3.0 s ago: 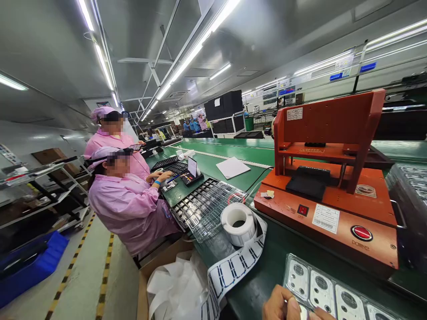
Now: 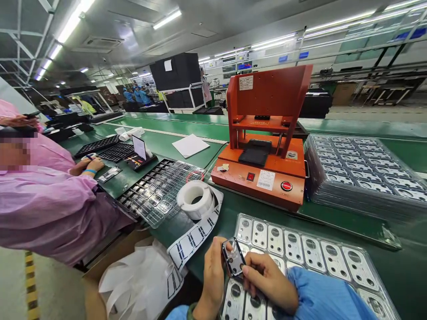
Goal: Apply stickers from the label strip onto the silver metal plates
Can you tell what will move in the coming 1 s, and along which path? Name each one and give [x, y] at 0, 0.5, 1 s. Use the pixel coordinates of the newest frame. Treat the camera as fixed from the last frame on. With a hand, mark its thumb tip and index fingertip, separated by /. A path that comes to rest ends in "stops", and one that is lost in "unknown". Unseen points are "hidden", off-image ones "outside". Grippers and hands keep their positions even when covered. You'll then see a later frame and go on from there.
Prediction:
silver metal plate: [234, 258] [239, 234] [244, 228]
left hand: [217, 239]/[230, 252] [226, 233]/[227, 231] [226, 233]/[226, 232]
right hand: [240, 266]/[246, 278] [243, 242]/[245, 258] [247, 241]/[249, 254]

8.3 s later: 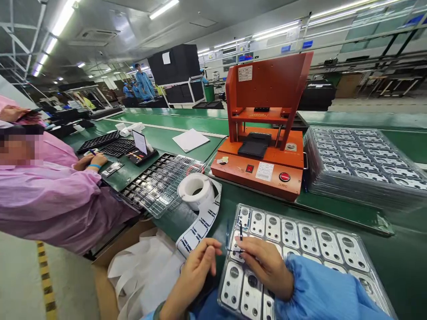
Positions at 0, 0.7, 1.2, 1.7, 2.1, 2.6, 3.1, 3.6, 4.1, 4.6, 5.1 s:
dark blue U-shaped sticker: [236, 240] [231, 237] [238, 234] [256, 223] stops
left hand: [211, 245]/[217, 247] [218, 234]/[218, 241] [231, 233]/[231, 239] [251, 221]/[252, 225] [251, 221]/[252, 226] [251, 221]/[252, 225] [251, 221]/[252, 225] [250, 223]/[252, 225] [251, 224]/[253, 224] [250, 227]/[252, 224] [249, 223]/[251, 222]
right hand: [245, 254]/[235, 245] [246, 244]/[239, 233] [245, 236]/[244, 242] [263, 226]/[263, 234] [264, 226]/[263, 233] [264, 227]/[264, 234] [264, 227]/[264, 234] [263, 227]/[263, 233] [263, 228]/[262, 233] [262, 231]/[263, 234] [262, 227]/[263, 230]

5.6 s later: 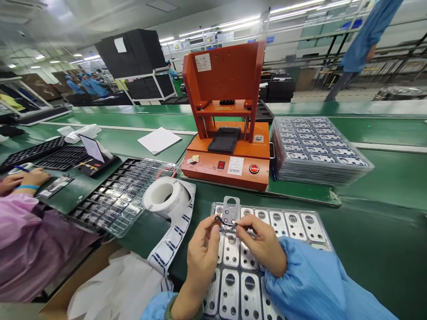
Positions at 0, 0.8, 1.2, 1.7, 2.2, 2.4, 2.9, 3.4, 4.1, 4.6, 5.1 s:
silver metal plate: [230, 212] [226, 218] [224, 224] [220, 236] [218, 238] [217, 238] [217, 244] [218, 244] [219, 240] [225, 247] [231, 253]
dark blue U-shaped sticker: [228, 222] [226, 224] [224, 229] [221, 239] [219, 242] [219, 241] [219, 246] [219, 246] [220, 242] [226, 249] [233, 256]
left hand: [216, 228]/[214, 215] [223, 227]/[221, 224] [219, 231]/[217, 225] [211, 235]/[214, 225] [207, 236]/[214, 230] [206, 237]/[213, 230] [206, 235]/[212, 227] [207, 234]/[213, 229] [207, 230]/[213, 228] [216, 233]/[222, 235] [226, 237]/[231, 244]
right hand: [239, 226]/[236, 228] [235, 231]/[234, 235] [233, 235]/[232, 239] [230, 243]/[229, 247] [229, 251]/[228, 252] [228, 252]/[225, 252] [228, 254]/[227, 257] [229, 254]/[225, 258] [222, 250]/[232, 261] [227, 239]/[235, 253] [230, 231]/[236, 248]

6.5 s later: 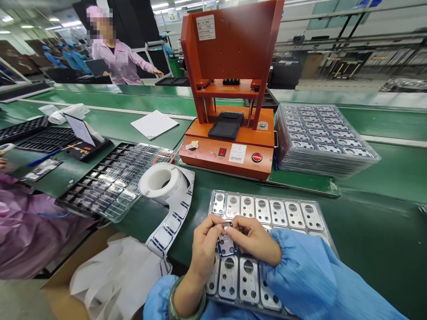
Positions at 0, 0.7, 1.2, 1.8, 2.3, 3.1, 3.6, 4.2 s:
silver metal plate: [226, 241] [228, 241] [229, 240] [230, 241] [229, 240] [217, 227] [217, 224] [233, 205]
dark blue U-shaped sticker: [227, 244] [230, 244] [231, 243] [230, 244] [230, 243] [219, 229] [218, 226] [233, 208]
left hand: [220, 225]/[225, 228] [225, 224]/[226, 237] [227, 223]/[231, 232] [230, 229]/[237, 234] [230, 230]/[236, 237] [209, 210]/[214, 216] [208, 210]/[209, 213] [190, 216]/[185, 205]
right hand: [225, 230]/[234, 238] [230, 222]/[235, 229] [231, 223]/[237, 230] [234, 237]/[237, 240] [240, 244]/[238, 242] [224, 243]/[226, 239] [225, 245]/[226, 246] [235, 212]/[244, 222]

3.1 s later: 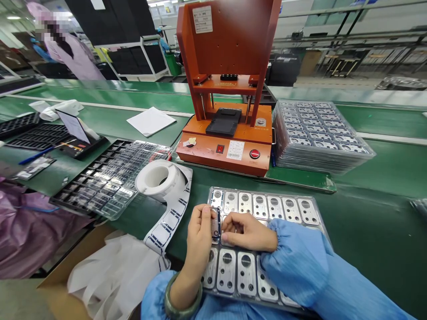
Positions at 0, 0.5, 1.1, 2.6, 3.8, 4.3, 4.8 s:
silver metal plate: [215, 223] [214, 220] [231, 202] stops
white label strip with roll: [169, 219] [169, 219] [169, 219] [177, 223] [149, 246] [155, 241] [167, 218]
dark blue U-shaped sticker: [217, 225] [216, 222] [231, 204] stops
dark blue U-shaped sticker: hidden hidden hidden [139, 261] [88, 296] outside [153, 229]
left hand: [207, 207]/[211, 213] [205, 206]/[207, 209] [187, 213]/[182, 202] [139, 272]/[144, 275] outside outside [138, 243]/[142, 236]
right hand: [222, 239]/[224, 234] [223, 240]/[223, 242] [233, 208]/[242, 218] [204, 237]/[201, 240] [146, 279]/[148, 262] [147, 278]/[145, 263] [159, 241]/[162, 231]

